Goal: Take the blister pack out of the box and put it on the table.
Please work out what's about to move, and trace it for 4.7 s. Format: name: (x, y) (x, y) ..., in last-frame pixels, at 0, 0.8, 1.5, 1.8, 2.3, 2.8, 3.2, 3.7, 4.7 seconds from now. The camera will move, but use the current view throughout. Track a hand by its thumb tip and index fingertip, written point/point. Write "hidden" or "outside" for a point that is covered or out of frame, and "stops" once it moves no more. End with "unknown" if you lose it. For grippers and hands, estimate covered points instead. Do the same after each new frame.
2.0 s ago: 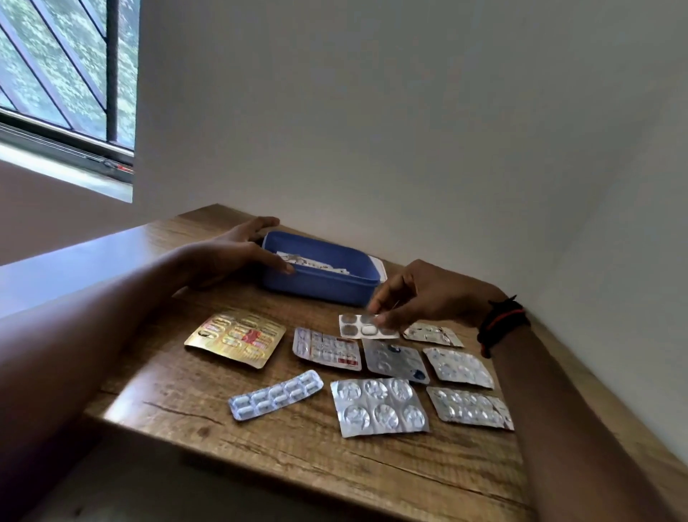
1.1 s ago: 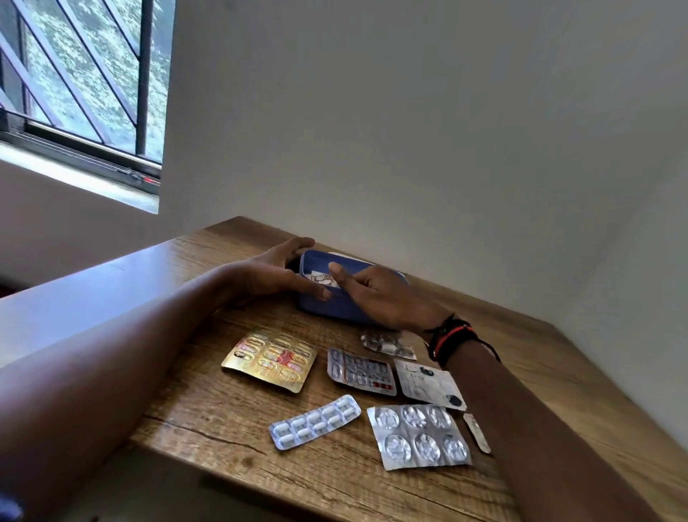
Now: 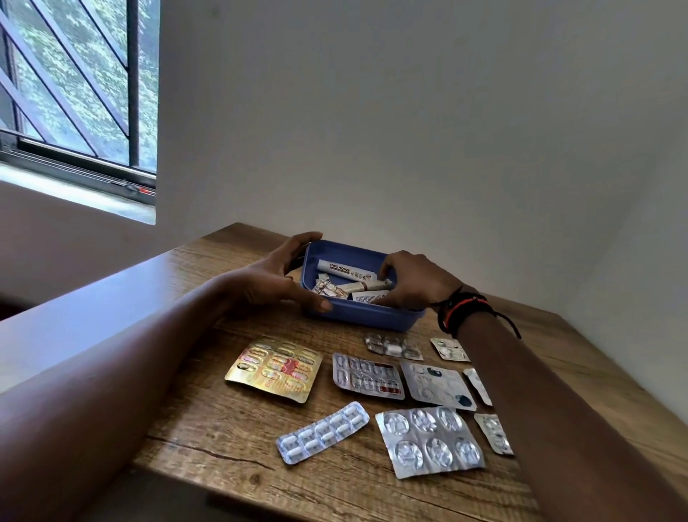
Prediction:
blue plastic box: (357, 286) (362, 289) (359, 290) (361, 289) (357, 292) (357, 288) (347, 300) (357, 292) (353, 301)
small white printed medicine packet: (370, 296) (421, 263) (400, 273) (423, 231) (447, 305) (438, 327) stops
crumpled red-printed foil blister pack: (329, 287) (329, 287) (329, 287) (329, 287) (329, 287) (329, 287) (325, 284) (367, 250) (355, 277)
left hand: (327, 310)/(324, 238) (332, 303)/(322, 243) (329, 303)/(319, 248) (331, 303)/(321, 245) (328, 302)/(322, 256) (326, 301)/(320, 239) (329, 305)/(321, 240) (332, 303)/(325, 243) (325, 301)/(315, 254)
right hand: (368, 301)/(379, 275) (433, 264)/(428, 264) (404, 277)/(408, 272) (430, 246)/(433, 233) (453, 303)/(455, 300) (387, 260)/(392, 256) (328, 290)/(326, 283) (369, 251)/(368, 248) (358, 274)/(358, 257)

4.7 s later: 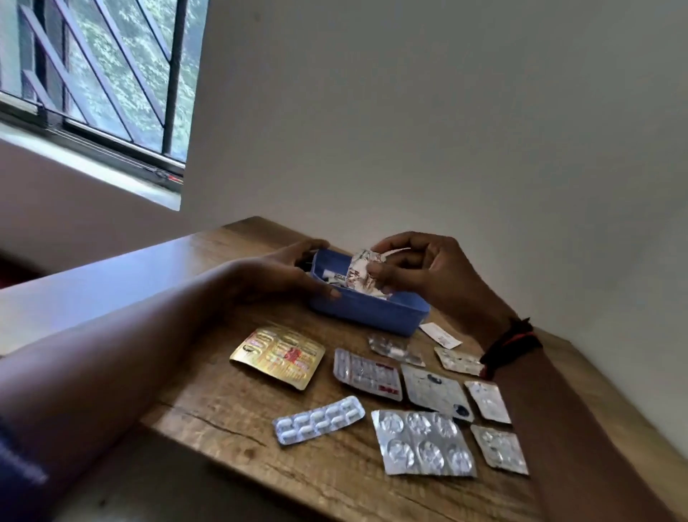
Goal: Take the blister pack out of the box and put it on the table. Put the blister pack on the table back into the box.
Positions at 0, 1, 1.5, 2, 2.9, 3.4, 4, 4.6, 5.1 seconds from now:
blue plastic box: (363, 299) (338, 269) (368, 291) (363, 290) (371, 275) (354, 288) (361, 289) (366, 291) (371, 292)
crumpled red-printed foil blister pack: (368, 273) (330, 327) stops
gold blister pack of yellow pills: (278, 356) (278, 356) (278, 356) (278, 356) (321, 318) (422, 272) (445, 290) (566, 334) (581, 360)
left hand: (336, 295)/(331, 250) (333, 284)/(332, 243) (342, 296)/(336, 249) (345, 298)/(339, 250) stops
right hand: (372, 271)/(373, 255) (336, 307)/(329, 297) (423, 380)/(414, 330) (357, 403)/(364, 344) (339, 311)/(335, 299) (449, 304)/(439, 284) (497, 327)/(480, 300) (585, 346)/(571, 337) (578, 363)/(583, 353)

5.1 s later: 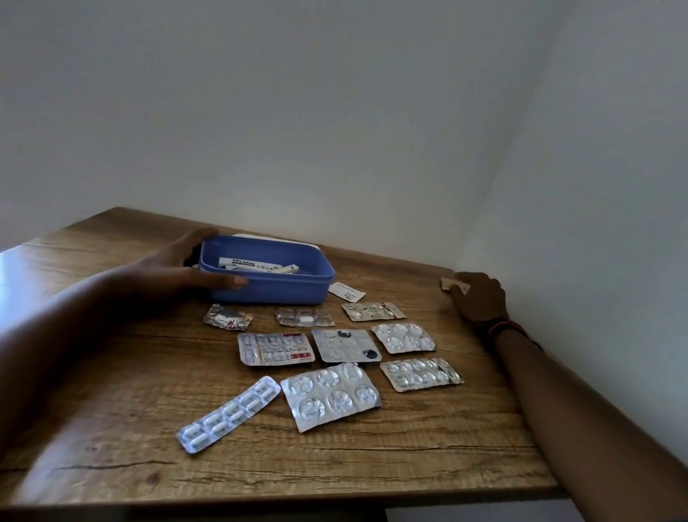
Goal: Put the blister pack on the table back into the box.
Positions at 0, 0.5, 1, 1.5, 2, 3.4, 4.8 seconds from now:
small white printed medicine packet: (346, 292) (339, 291) (347, 287) (356, 226) (332, 228) (295, 271) (295, 271)
narrow silver blister pack of small tablets: (373, 311) (373, 311) (373, 311) (373, 311) (373, 311) (379, 299) (325, 213)
left hand: (248, 287)/(231, 235) (237, 287)/(211, 225) (243, 285)/(223, 233) (239, 279)/(224, 233) (233, 281)/(226, 236) (238, 285)/(228, 236) (242, 283)/(225, 232)
right hand: (453, 288)/(456, 279) (338, 289)/(342, 284) (343, 292)/(353, 269) (360, 236)/(366, 229) (343, 237)/(344, 230) (366, 300)/(387, 296) (353, 228)/(348, 215)

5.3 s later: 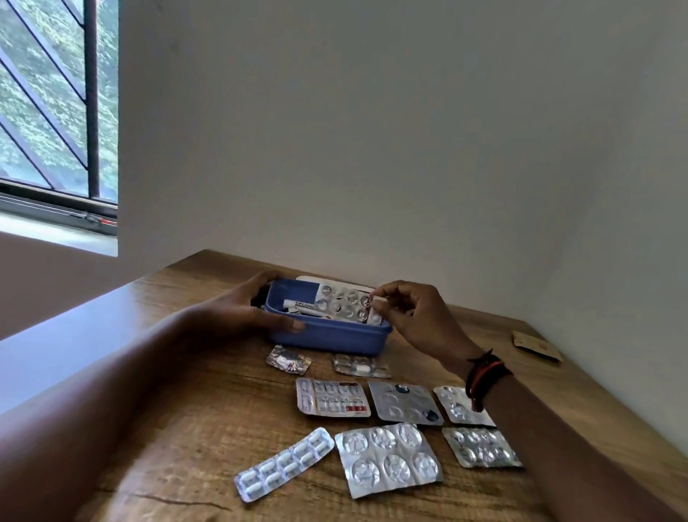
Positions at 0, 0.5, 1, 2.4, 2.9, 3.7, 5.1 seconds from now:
blue plastic box: (326, 320) (329, 319) (325, 312) (327, 314) (326, 317) (306, 304) (324, 312)
small clear blister pack: (361, 366) (361, 366) (366, 360) (399, 245) (362, 296) hidden hidden
crumpled red-printed foil blister pack: (289, 361) (289, 361) (289, 361) (289, 361) (289, 361) (289, 361) (391, 279)
left hand: (300, 323)/(295, 280) (305, 327)/(292, 278) (297, 324)/(284, 276) (298, 318)/(294, 277) (297, 320)/(296, 279) (296, 319)/(281, 277) (297, 317)/(292, 275)
right hand: (373, 301)/(368, 295) (417, 328)/(415, 325) (380, 364)/(383, 362) (422, 272)/(419, 257) (385, 295)/(383, 288) (312, 335)/(317, 338) (400, 291)/(403, 280)

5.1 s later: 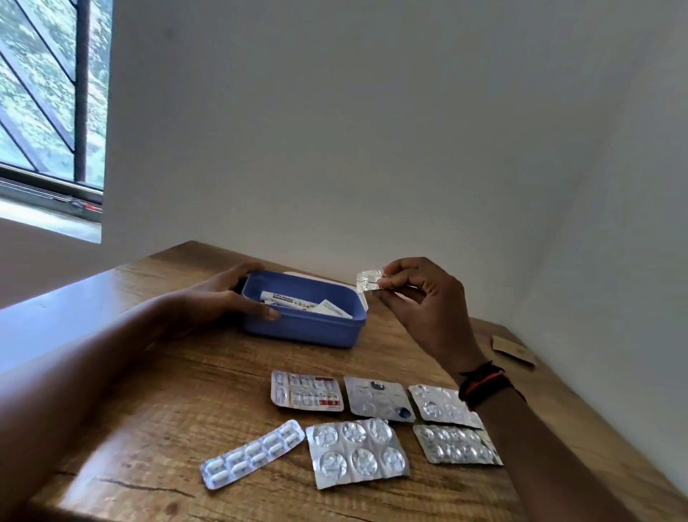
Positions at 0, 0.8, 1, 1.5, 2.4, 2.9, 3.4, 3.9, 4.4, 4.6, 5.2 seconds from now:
crumpled red-printed foil blister pack: (371, 280) (340, 312) hidden hidden hidden hidden hidden hidden hidden hidden hidden
silver blister pack of round tablets: (443, 406) (443, 406) (443, 406) (449, 410) (397, 288) (386, 280) (342, 309) (340, 322) stops
blue blister pack with silver back: (380, 398) (380, 398) (380, 398) (380, 398) (380, 398) (380, 398) (380, 398) (380, 398) (378, 395) (381, 378) (392, 283)
left hand: (276, 314)/(275, 273) (279, 321)/(276, 275) (280, 326)/(277, 277) (275, 318)/(273, 269) (281, 320)/(279, 274) (278, 321)/(280, 274) (282, 326)/(274, 276) (277, 321)/(278, 278) (280, 327)/(275, 276) (281, 328)/(275, 279) (281, 321)/(282, 280)
right hand: (379, 292)/(382, 282) (345, 300)/(345, 298) (377, 307)/(378, 304) (455, 414)/(446, 387) (411, 305)/(415, 292) (412, 285)/(410, 277) (362, 297)/(360, 292) (397, 361)/(392, 356) (395, 402)/(384, 382) (395, 389)/(393, 367) (401, 297)/(411, 286)

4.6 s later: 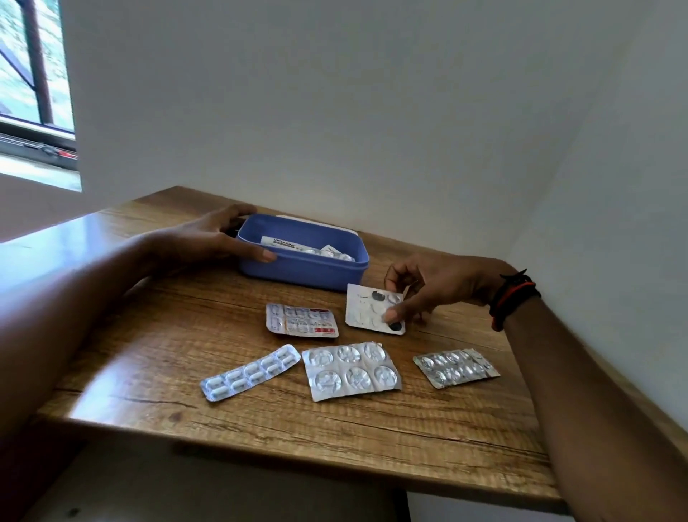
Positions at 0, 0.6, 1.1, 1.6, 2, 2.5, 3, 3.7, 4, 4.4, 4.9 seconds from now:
blue blister pack with silver back: (375, 309) (386, 215) (389, 195) (343, 226) (320, 252) (320, 252) (320, 252) (320, 252) (320, 252) (320, 252) hidden
blister pack of orange pills: (302, 321) (302, 321) (302, 321) (302, 321) (302, 321) (302, 322) (308, 308) (384, 173) (383, 175) (358, 195) (319, 249)
right hand: (389, 317)/(387, 299) (395, 230)/(405, 218) (412, 205)/(418, 201) (357, 229)/(361, 212) (355, 230)/(355, 226) (319, 319)/(320, 299) (326, 314)/(327, 293) (401, 188)/(408, 177) (402, 194)/(413, 178) (374, 209)/(379, 196) (349, 231)/(348, 226)

